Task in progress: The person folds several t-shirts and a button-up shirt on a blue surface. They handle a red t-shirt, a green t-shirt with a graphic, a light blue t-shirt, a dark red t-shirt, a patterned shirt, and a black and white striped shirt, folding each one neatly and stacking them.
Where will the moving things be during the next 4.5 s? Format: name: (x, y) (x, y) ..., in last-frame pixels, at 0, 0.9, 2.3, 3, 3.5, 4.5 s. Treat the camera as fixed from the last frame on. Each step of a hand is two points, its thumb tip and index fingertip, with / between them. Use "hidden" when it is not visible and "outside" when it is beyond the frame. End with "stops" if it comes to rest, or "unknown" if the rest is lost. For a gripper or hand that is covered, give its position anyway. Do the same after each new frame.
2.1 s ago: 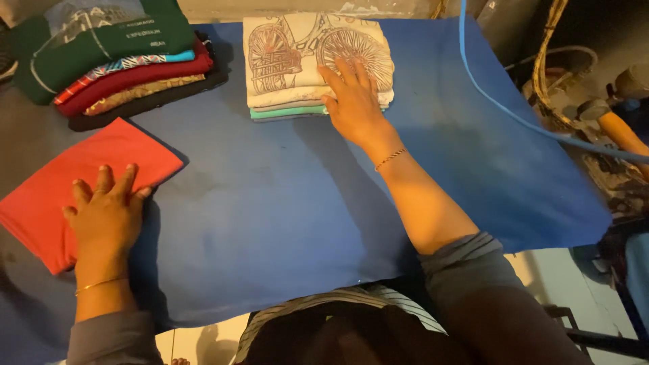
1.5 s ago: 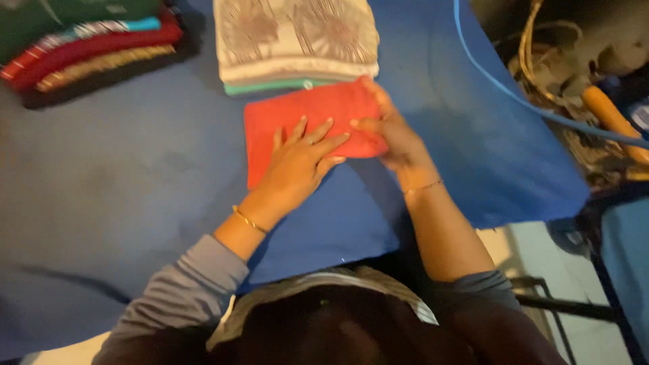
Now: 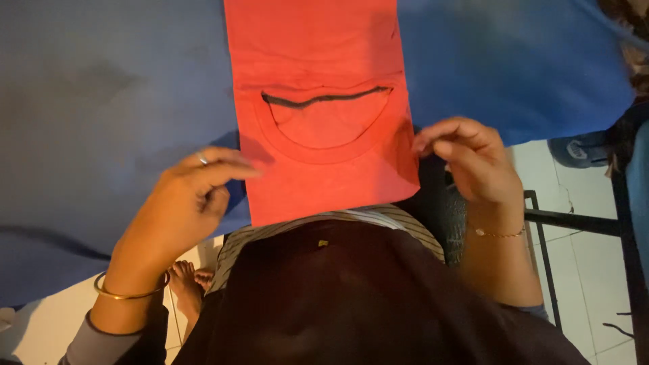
red t-shirt: (322, 106) (324, 118) (320, 109) (319, 72) (330, 14) (313, 32)
left hand: (214, 192)/(259, 177) (258, 157)/(252, 123) (275, 237)/(286, 156) (260, 90)/(266, 95) outside outside
right hand: (437, 145)/(425, 138) (405, 122)/(412, 98) (350, 135)/(355, 89) (394, 102)/(355, 93) (405, 9)/outside (370, 2)/(392, 10)

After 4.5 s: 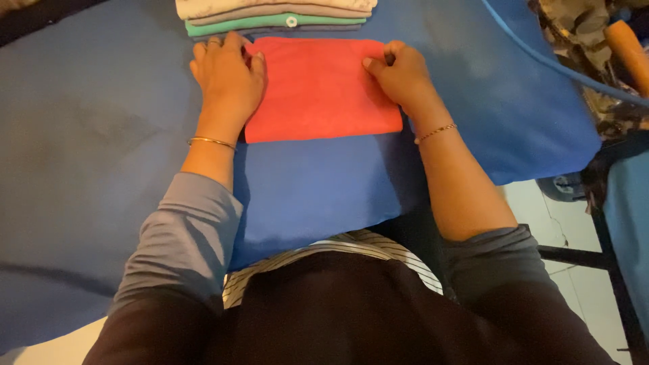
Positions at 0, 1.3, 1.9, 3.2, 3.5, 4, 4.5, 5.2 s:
red t-shirt: (320, 89) (325, 119) (325, 122) (329, 105) (318, 144) outside outside outside
left hand: (257, 53)/(248, 45) (262, 168)/(272, 148) (288, 165)/(298, 140) (254, 69)/(255, 58) (265, 132)/(267, 129) outside outside outside
right hand: (367, 62)/(387, 69) (389, 159)/(382, 148) (371, 154)/(368, 139) (407, 67)/(402, 51) (357, 126)/(364, 81) outside outside outside

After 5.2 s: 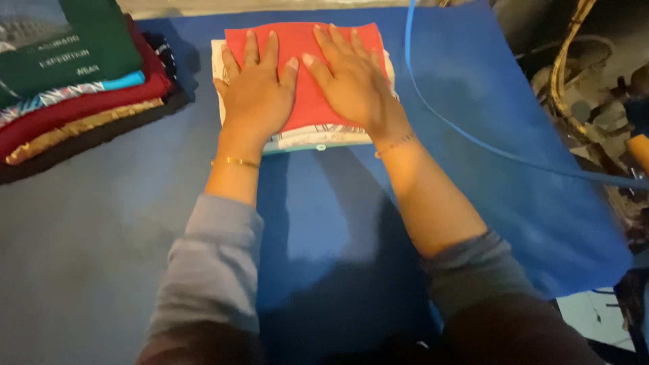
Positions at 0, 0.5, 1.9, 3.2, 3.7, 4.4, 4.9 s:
red t-shirt: (304, 76) (295, 61) (295, 61) outside outside (57, 39) (57, 39)
green t-shirt with Colosseum graphic: (59, 46) (59, 46) (31, 69) outside stops
stack of folded shirts with cream bicycle-print shirt: (309, 137) (309, 137) (309, 137) outside outside (117, 66) (117, 66)
stack of folded light blue, dark red, patterned and black shirts: (89, 114) (89, 114) (93, 132) (63, 122) (63, 122) (63, 122) (55, 97)
left hand: (291, 59)/(273, 34) (186, 97)/(163, 69) (52, 161)/(32, 172) (256, 25)/outside (187, 7)/outside (222, 128)/(181, 70) (132, 105)/(53, 69)
right hand: (308, 58)/(318, 27) (347, 111)/(343, 78) (163, 113)/(164, 101) outside outside (252, 95)/(254, 69) (257, 108)/(259, 84)

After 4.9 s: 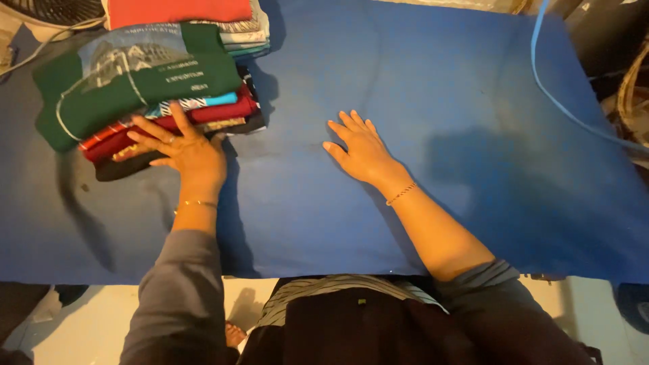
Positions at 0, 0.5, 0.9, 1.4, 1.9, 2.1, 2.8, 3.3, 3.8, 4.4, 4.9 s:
green t-shirt with Colosseum graphic: (137, 76) (138, 149) (145, 112) (402, 177) (394, 168) (392, 169) (426, 210) (413, 255) (415, 262) (404, 260) (402, 251)
stack of folded light blue, dark red, patterned and black shirts: (167, 127) (213, 185) stops
left hand: (218, 139)/(169, 106) (153, 189)/(101, 150) (105, 154)/(106, 166) (413, 218)/(404, 189) (331, 161)/(316, 153) (328, 163)/(317, 162) (316, 228)/(309, 181) (322, 295)/(316, 260) (321, 280)/(319, 244) (316, 247)/(305, 218) (315, 232)/(326, 208)
right hand: (326, 145)/(329, 125) (320, 215)/(317, 191) (349, 187)/(330, 173) (430, 176)/(432, 160) (447, 152)/(467, 134) (444, 154)/(453, 138) (528, 227)/(516, 197) (487, 275)/(489, 253) (485, 269)/(485, 251) (488, 257)/(500, 234) (472, 239)/(474, 217)

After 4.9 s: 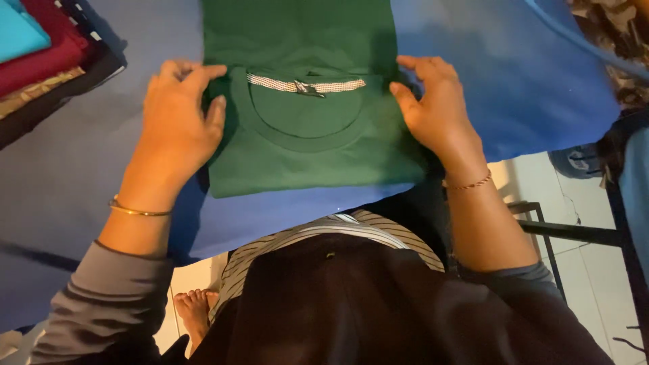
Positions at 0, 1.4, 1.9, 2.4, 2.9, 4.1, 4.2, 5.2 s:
green t-shirt with Colosseum graphic: (307, 99) (302, 100) (303, 101) (299, 100) (302, 100) (299, 110) (297, 112) (302, 101)
left hand: (219, 102)/(226, 71) (287, 79)/(269, 94) (263, 74)/(251, 80) (249, 60)/(239, 58) (221, 63)/(217, 64) (212, 84)/(228, 80) (212, 88)/(233, 82) (258, 105)/(264, 88)
right hand: (394, 87)/(396, 61) (316, 83)/(325, 81) (352, 76)/(356, 70) (317, 102)/(317, 72) (397, 69)/(395, 57) (321, 123)/(322, 86) (320, 122)/(320, 81) (332, 185)/(315, 135)

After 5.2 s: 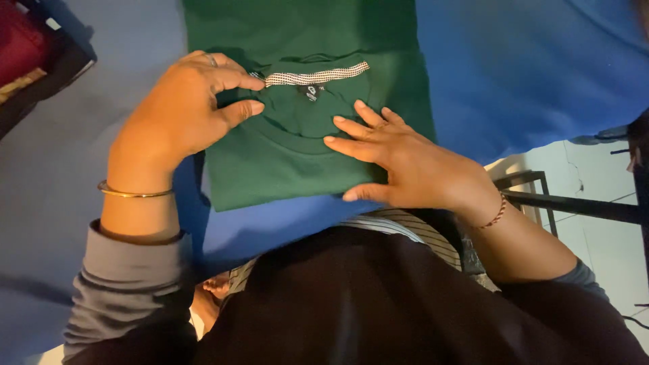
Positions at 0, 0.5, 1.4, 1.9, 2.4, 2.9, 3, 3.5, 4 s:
green t-shirt with Colosseum graphic: (309, 101) (298, 27) outside outside (243, 3) outside outside (232, 0) outside
left hand: (258, 108)/(263, 86) (139, 24)/(188, 31) outside outside outside outside outside/(130, 0) outside outside
right hand: (348, 200)/(326, 141) (357, 10)/(382, 11) outside outside outside outside outside (241, 2)/outside outside

